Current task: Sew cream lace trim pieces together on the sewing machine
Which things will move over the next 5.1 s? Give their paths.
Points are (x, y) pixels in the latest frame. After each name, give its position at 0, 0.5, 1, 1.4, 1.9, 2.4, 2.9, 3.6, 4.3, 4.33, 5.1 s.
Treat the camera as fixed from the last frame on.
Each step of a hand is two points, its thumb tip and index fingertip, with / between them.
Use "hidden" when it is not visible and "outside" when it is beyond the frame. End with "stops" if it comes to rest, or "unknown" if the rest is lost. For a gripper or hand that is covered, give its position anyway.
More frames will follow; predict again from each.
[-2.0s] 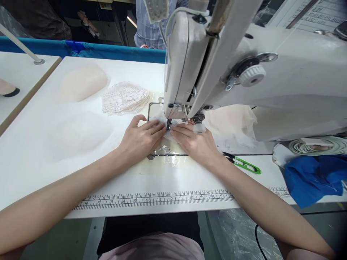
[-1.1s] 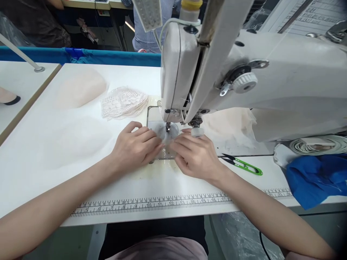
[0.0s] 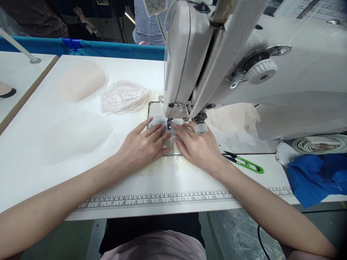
left hand: (171, 147)/(171, 134) (170, 159)/(172, 142) (166, 146)/(172, 136) (172, 132)/(168, 128) (169, 132)/(167, 129) (169, 139)/(167, 137) (163, 148)/(171, 141) (161, 142)/(172, 137) (163, 148)/(170, 141) (163, 148)/(170, 141) (165, 144)/(169, 132)
right hand: (177, 137)/(174, 126) (179, 141)/(173, 139) (179, 143)/(172, 143) (179, 129)/(183, 135) (179, 128)/(182, 135) (176, 143)/(175, 145) (177, 150)/(173, 152) (177, 145)/(172, 145) (176, 145)/(170, 142) (176, 146)/(170, 142) (173, 141)/(171, 135)

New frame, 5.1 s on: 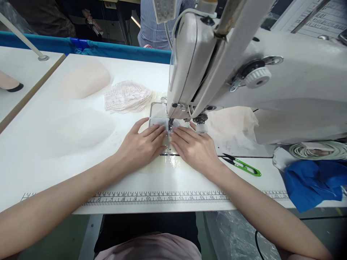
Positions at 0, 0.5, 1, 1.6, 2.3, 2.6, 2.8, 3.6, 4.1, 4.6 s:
sheer white mesh piece: (168, 131) (170, 128) (163, 156) (169, 165) (171, 173) (173, 174) (173, 175) (166, 170) (166, 170) (163, 173)
left hand: (166, 143)/(170, 132) (167, 139)/(169, 127) (176, 187)/(172, 177) (168, 141)/(165, 148) (170, 154)/(166, 152) (169, 156)/(169, 157) (171, 157)/(172, 161) (168, 148)/(170, 150) (168, 148)/(170, 151) (168, 146)/(166, 149)
right hand: (173, 140)/(172, 135) (178, 138)/(178, 131) (175, 151)/(164, 153) (177, 149)/(170, 137) (173, 146)/(175, 148) (173, 150)/(177, 151) (171, 155)/(177, 155) (176, 152)/(174, 149) (177, 152)/(173, 148) (177, 154)/(174, 152)

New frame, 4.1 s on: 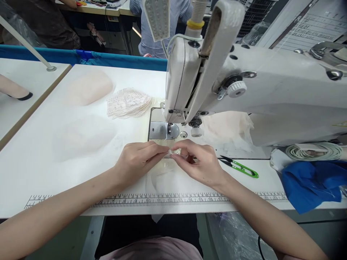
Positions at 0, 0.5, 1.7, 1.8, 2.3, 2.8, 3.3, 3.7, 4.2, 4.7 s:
sheer white mesh piece: (164, 172) (162, 174) (163, 174) (163, 174) (163, 174) (163, 174) (163, 175) (168, 173) (177, 185) (175, 163)
left hand: (167, 151)/(168, 153) (166, 149)/(164, 152) (165, 150)/(165, 154) (165, 150)/(165, 154) (164, 150)/(165, 154) (164, 149)/(165, 154) (167, 151)/(164, 154) (165, 151)/(169, 151) (170, 165)/(169, 169) (165, 152)/(169, 149)
right hand: (175, 154)/(171, 151) (175, 156)/(172, 154) (174, 155)/(174, 151) (174, 155)/(174, 151) (176, 154)/(174, 151) (175, 154)/(173, 152) (175, 157)/(169, 152) (179, 158)/(171, 160) (175, 161)/(176, 167) (175, 139)/(171, 141)

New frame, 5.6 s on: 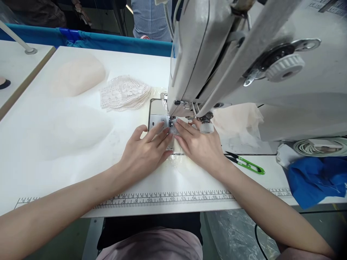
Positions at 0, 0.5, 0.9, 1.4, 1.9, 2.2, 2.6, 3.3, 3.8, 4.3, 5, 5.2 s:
sheer white mesh piece: (176, 149) (175, 148) (174, 144) (176, 143) (173, 138) (172, 141) (172, 139) (171, 134) (172, 131) (172, 130) (169, 135) (175, 135)
left hand: (171, 146)/(172, 136) (171, 146)/(173, 135) (170, 144)/(173, 133) (166, 141)/(174, 134) (170, 133)/(172, 138) (167, 146)/(174, 140) (168, 147)/(175, 137) (168, 144)/(172, 134) (169, 142)/(173, 132) (170, 141)/(173, 131) (160, 132)/(160, 125) (167, 144)/(166, 136)
right hand: (177, 135)/(176, 123) (179, 135)/(177, 123) (179, 133)/(176, 122) (184, 140)/(182, 145) (179, 137)/(176, 137) (180, 144)/(175, 144) (182, 142)/(177, 144) (177, 141)/(173, 133) (176, 140)/(175, 130) (176, 138)/(174, 129) (189, 132)/(187, 134) (199, 132)/(186, 132)

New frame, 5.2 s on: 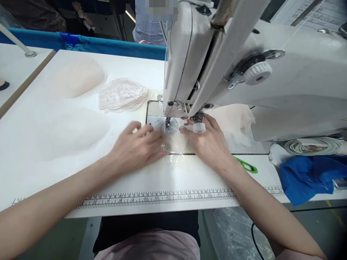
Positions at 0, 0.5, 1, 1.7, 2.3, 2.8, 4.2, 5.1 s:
sheer white mesh piece: (171, 135) (167, 133) (168, 131) (167, 130) (165, 134) (165, 133) (164, 128) (156, 126)
left hand: (163, 144)/(163, 137) (166, 145)/(167, 133) (170, 150)/(170, 134) (166, 145)/(169, 132) (162, 144)/(169, 137) (162, 148)/(168, 138) (163, 147)/(169, 138) (147, 127)/(149, 128)
right hand: (194, 132)/(182, 132) (182, 142)/(169, 143) (184, 138)/(171, 135) (180, 136)/(171, 133) (171, 140)/(169, 139) (171, 145)/(170, 140) (182, 137)/(170, 135) (181, 137)/(168, 131)

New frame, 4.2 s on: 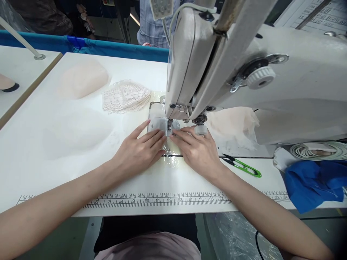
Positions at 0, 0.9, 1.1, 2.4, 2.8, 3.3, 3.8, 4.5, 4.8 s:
sheer white mesh piece: (165, 130) (157, 128) (153, 152) outside (51, 137) (25, 138) (10, 139) (39, 133) (24, 134)
stack of sheer white mesh pieces: (79, 134) (79, 134) (79, 134) (90, 153) (109, 156) (97, 155) (97, 157) (97, 157) (117, 158)
left hand: (164, 148)/(171, 140) (149, 128)/(150, 130) (147, 141)/(147, 149) outside/(15, 116) (48, 109)/(56, 108) (33, 102)/(50, 102) (12, 105)/(33, 99) (39, 122)/(49, 119) (110, 181)/(113, 162)
right hand: (183, 139)/(171, 136) (182, 139)/(170, 133) (172, 148)/(163, 132) (93, 172)/(84, 157) (141, 178)/(128, 164) (114, 170)/(100, 157) (31, 121)/(39, 108) (138, 143)/(129, 142) (136, 165)/(135, 161)

